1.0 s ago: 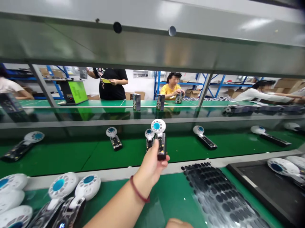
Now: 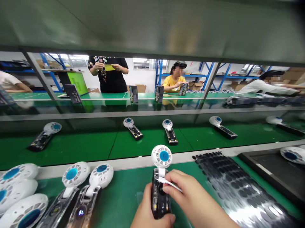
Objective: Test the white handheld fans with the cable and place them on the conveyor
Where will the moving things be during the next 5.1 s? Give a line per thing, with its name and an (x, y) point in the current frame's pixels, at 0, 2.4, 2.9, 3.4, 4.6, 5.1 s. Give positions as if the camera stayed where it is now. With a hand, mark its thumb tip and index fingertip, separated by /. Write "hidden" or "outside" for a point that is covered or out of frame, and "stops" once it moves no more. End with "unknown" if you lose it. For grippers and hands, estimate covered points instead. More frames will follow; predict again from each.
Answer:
white handheld fan with dark transparent handle: (161, 179) (158, 184) (161, 179) (153, 173) (162, 147) (141, 176)
white charging cable: (170, 184) hidden hidden (184, 186) (190, 174) (176, 176)
left hand: (169, 217)/(159, 185) (154, 186)/(167, 199) (174, 214)/(165, 195) (161, 176)/(154, 178) (164, 147)/(161, 141) (138, 172)/(134, 168)

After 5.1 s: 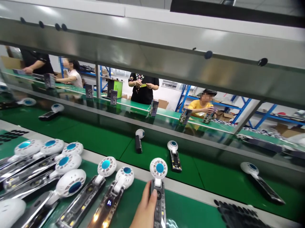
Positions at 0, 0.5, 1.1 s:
white handheld fan with dark transparent handle: (158, 192) (166, 197) (165, 197)
white charging cable: (198, 211) (183, 206) (175, 212)
left hand: (157, 187)/(151, 181) outside/(156, 186) (169, 227)/(155, 187)

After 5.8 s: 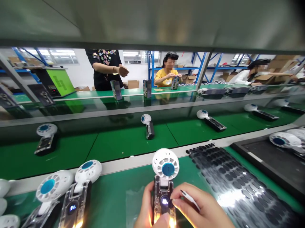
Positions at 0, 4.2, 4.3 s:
white handheld fan with dark transparent handle: (164, 188) (141, 184) (147, 187)
white charging cable: (190, 199) (186, 209) (187, 206)
left hand: (166, 209)/(160, 182) (153, 200)/(138, 180) (156, 211)/(140, 183)
right hand: (176, 198)/(174, 205) (170, 210)/(165, 217) (169, 209)/(164, 215)

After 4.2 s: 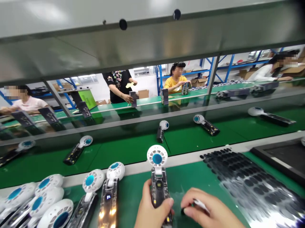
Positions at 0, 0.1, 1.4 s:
white handheld fan with dark transparent handle: (159, 182) (164, 186) (169, 191)
white charging cable: (201, 205) (201, 201) (182, 214)
small black round cover: (183, 211) (183, 206) (170, 199)
left hand: (170, 195)/(156, 180) (174, 206)/(158, 183) (179, 209)/(163, 186)
right hand: (186, 205)/(182, 209) (185, 203)/(181, 207) (178, 203)/(169, 204)

